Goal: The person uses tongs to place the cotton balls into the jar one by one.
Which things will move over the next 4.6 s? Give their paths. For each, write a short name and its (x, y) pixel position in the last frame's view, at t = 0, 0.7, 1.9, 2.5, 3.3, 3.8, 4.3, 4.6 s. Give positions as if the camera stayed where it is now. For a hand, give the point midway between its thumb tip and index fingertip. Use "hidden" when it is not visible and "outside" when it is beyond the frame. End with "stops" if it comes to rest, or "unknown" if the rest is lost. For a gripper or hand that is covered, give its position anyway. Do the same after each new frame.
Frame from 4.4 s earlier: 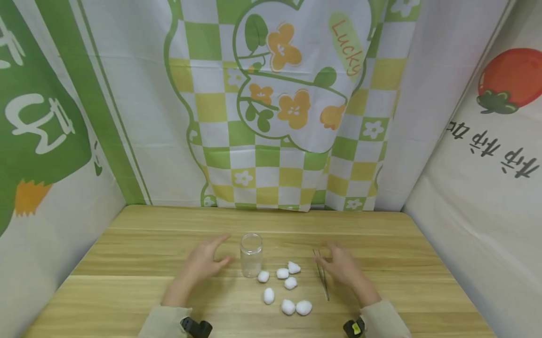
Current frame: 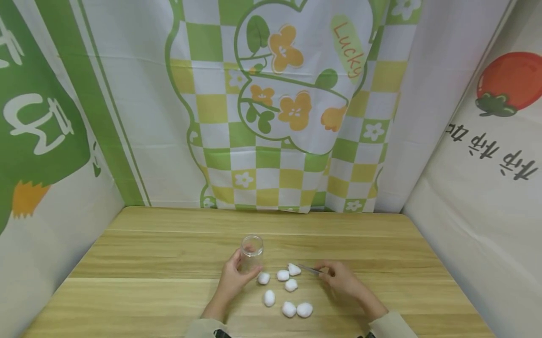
metal tweezers: (318, 272) (313, 275) (316, 267) (309, 260) (299, 251) (292, 247) (284, 246) (280, 246)
pointed white cotton ball: (294, 269) (292, 272) (293, 262) (287, 253) (277, 244) (269, 241) (260, 240) (257, 240)
right hand: (308, 269) (305, 274) (308, 265) (302, 258) (293, 250) (286, 247) (278, 245) (275, 245)

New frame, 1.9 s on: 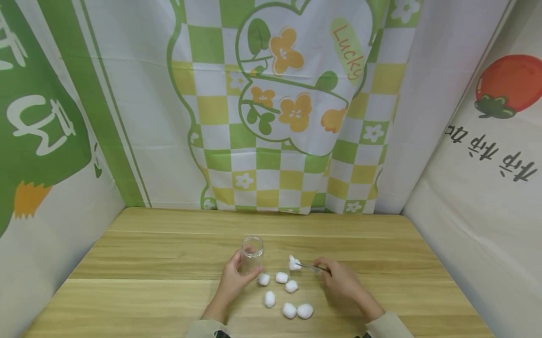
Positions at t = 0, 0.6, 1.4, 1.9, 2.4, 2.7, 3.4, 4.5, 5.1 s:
metal tweezers: (317, 269) (309, 261) (299, 252) (292, 248) (284, 247) (281, 247) (279, 250) (288, 259) (291, 266)
pointed white cotton ball: (294, 263) (287, 254) (277, 245) (269, 242) (261, 241) (257, 241) (252, 263) stops
right hand: (308, 266) (302, 259) (294, 251) (287, 248) (278, 246) (276, 246) (274, 248) (283, 257) (285, 266)

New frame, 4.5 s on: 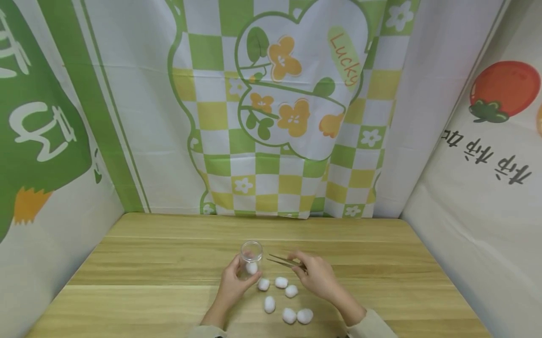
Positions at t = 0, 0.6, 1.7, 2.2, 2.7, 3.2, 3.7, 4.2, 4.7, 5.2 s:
metal tweezers: (288, 263) (291, 270) (284, 283) (284, 286) (283, 285) (286, 279) (289, 269) (290, 259) (290, 254) (286, 250)
white cotton ball: (263, 284) (263, 284) (263, 284) (263, 285) (262, 285) (266, 277) (269, 267) (269, 256) (268, 250) (265, 245)
right hand: (282, 261) (285, 270) (279, 283) (277, 284) (276, 284) (281, 278) (285, 269) (286, 260) (286, 255) (282, 251)

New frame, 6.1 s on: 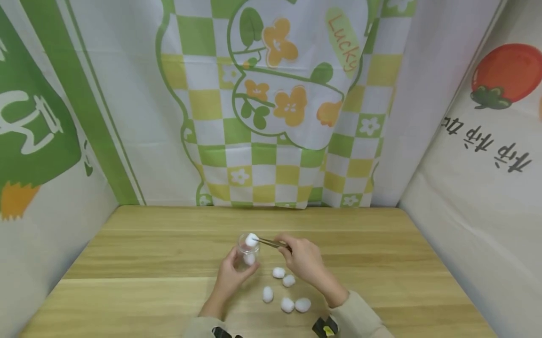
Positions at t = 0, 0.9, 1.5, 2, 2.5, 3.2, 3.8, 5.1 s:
metal tweezers: (274, 243) (274, 244) (277, 246) (281, 248) (285, 254) (290, 259) (294, 268) (296, 272)
white cotton ball: (252, 240) (250, 259) stops
right hand: (270, 243) (270, 244) (273, 246) (277, 247) (281, 252) (285, 257) (287, 265) (290, 270)

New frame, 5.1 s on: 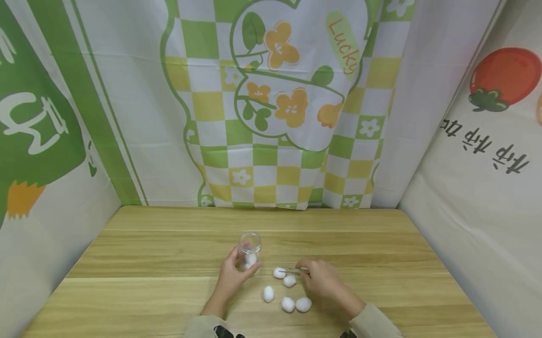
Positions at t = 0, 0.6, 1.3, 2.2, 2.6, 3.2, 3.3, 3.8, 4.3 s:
metal tweezers: (297, 271) (297, 273) (297, 273) (296, 265) (296, 262) (296, 257) (296, 256) (294, 251) (292, 244)
white cotton ball: (279, 272) (279, 273) (278, 273) (277, 264) (277, 260) (275, 253) (275, 253) (274, 247) (271, 240)
right hand: (291, 269) (292, 272) (291, 272) (290, 264) (290, 260) (290, 255) (290, 255) (289, 249) (287, 245)

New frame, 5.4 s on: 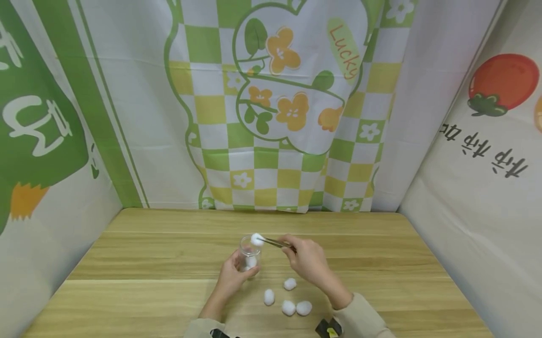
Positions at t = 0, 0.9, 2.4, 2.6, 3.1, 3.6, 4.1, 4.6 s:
metal tweezers: (278, 244) (274, 247) (292, 260) (295, 263) (300, 270) (304, 275) (308, 279) (309, 282)
white cotton ball: (257, 239) (252, 247) (251, 261) stops
right hand: (273, 243) (270, 246) (288, 260) (290, 263) (295, 268) (298, 274) (302, 278) (304, 281)

